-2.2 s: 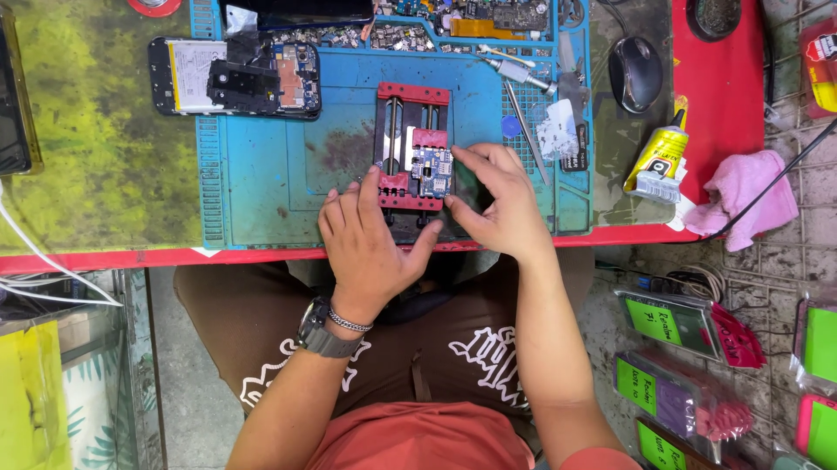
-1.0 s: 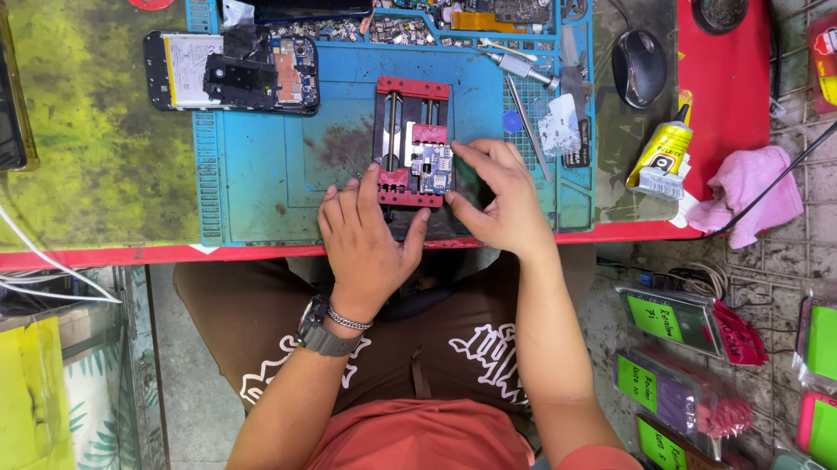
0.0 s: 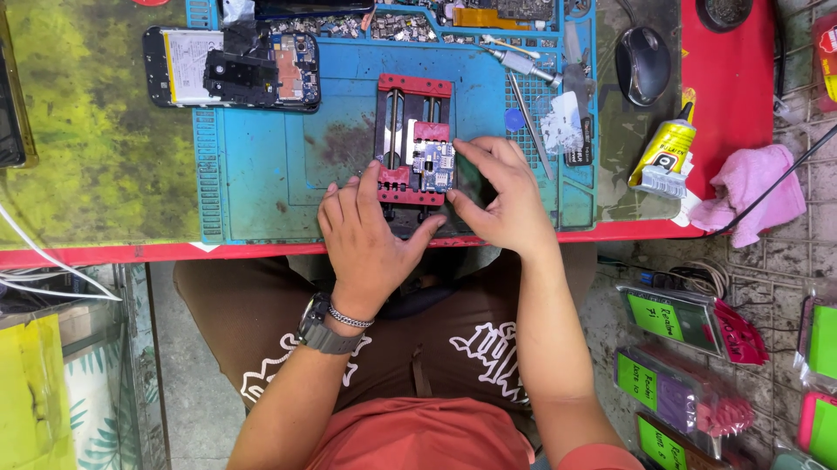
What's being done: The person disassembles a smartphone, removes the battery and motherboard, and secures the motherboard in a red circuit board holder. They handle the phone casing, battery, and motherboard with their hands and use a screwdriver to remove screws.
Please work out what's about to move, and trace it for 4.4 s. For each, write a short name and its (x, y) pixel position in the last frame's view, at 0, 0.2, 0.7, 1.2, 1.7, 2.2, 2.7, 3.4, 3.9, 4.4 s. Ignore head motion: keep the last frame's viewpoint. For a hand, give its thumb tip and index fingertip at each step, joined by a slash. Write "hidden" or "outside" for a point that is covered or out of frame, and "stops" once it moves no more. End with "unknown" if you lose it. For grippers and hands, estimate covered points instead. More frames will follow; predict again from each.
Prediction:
left hand: (441, 217)/(372, 165) (436, 215)/(373, 164) (436, 217)/(374, 166) (427, 211)/(376, 164) (438, 215)/(371, 163) (433, 217)/(369, 169) (441, 225)/(371, 180) (445, 223)/(370, 180) (419, 220)/(373, 183) (428, 227)/(372, 180)
right hand: (451, 192)/(455, 145) (451, 192)/(455, 146) (451, 192)/(454, 146) (450, 193)/(453, 146) (450, 193)/(454, 146) (450, 192)/(455, 145) (449, 193)/(455, 144) (452, 192)/(455, 146) (450, 192)/(454, 147) (471, 186)/(462, 158)

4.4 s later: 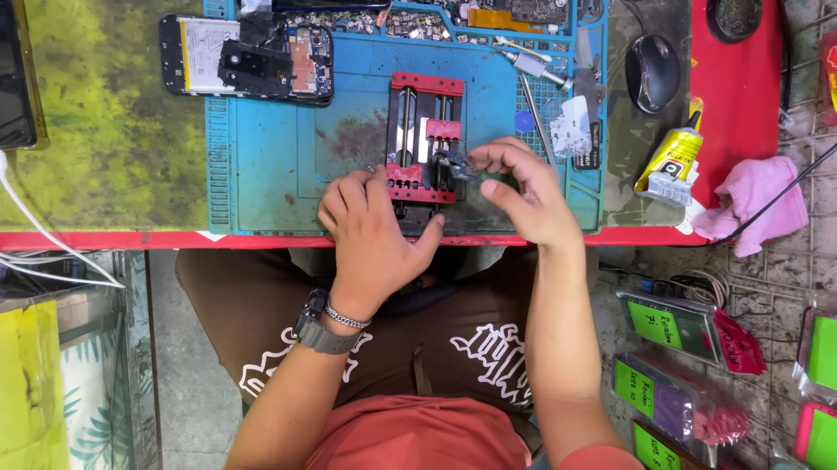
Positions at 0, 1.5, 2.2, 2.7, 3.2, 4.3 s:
left hand: (435, 223)/(382, 174) (436, 222)/(382, 172) (431, 217)/(384, 174) (444, 218)/(381, 173) (446, 222)/(382, 173) (450, 217)/(382, 179)
right hand: (480, 184)/(471, 156) (457, 189)/(464, 141) (457, 189)/(465, 143) (458, 191)/(465, 140) stops

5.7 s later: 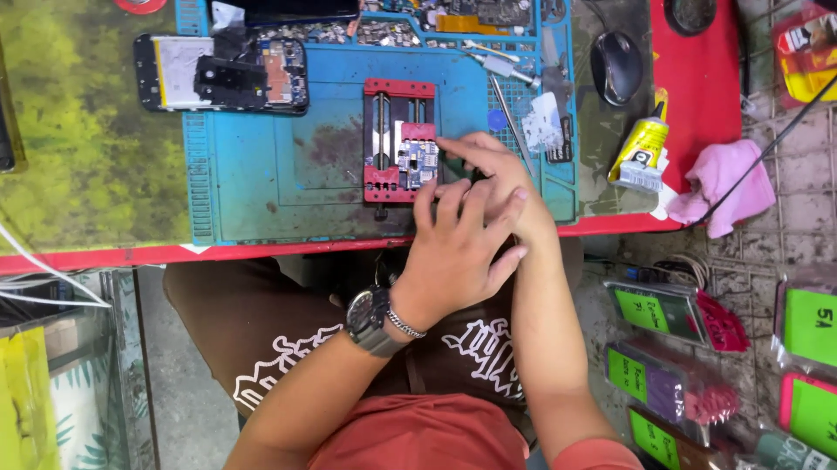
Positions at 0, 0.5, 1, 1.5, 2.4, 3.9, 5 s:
red and black circuit board holder: (399, 142) (399, 142) (399, 142) (399, 142) (399, 142) (415, 149) (404, 144)
left hand: (523, 246)/(522, 192) (485, 257)/(487, 233) (501, 322)/(541, 297) (483, 326)/(532, 299) (478, 336)/(506, 305) (405, 216)/(427, 184) (396, 217)/(423, 184)
right hand: (441, 190)/(440, 139) (434, 192)/(439, 143) (432, 191)/(434, 139) (432, 191)/(434, 141) (436, 192)/(440, 140) (420, 212)/(435, 233) (417, 212)/(427, 225)

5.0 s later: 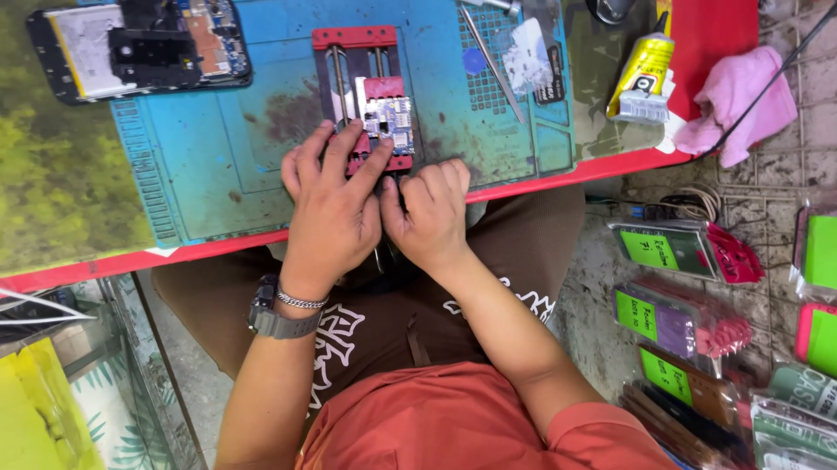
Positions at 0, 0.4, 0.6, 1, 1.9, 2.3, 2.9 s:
left hand: (369, 187)/(393, 146) (364, 188)/(392, 145) (366, 187)/(392, 145) (364, 190)/(391, 146) (370, 186)/(393, 145) (343, 190)/(358, 154) (381, 191)/(359, 196)
right hand: (392, 179)/(405, 192) (388, 185)/(405, 192) (389, 183)/(406, 181) (388, 190)/(405, 182) (389, 181)/(409, 194) (389, 193)/(395, 192) (420, 72)/(411, 76)

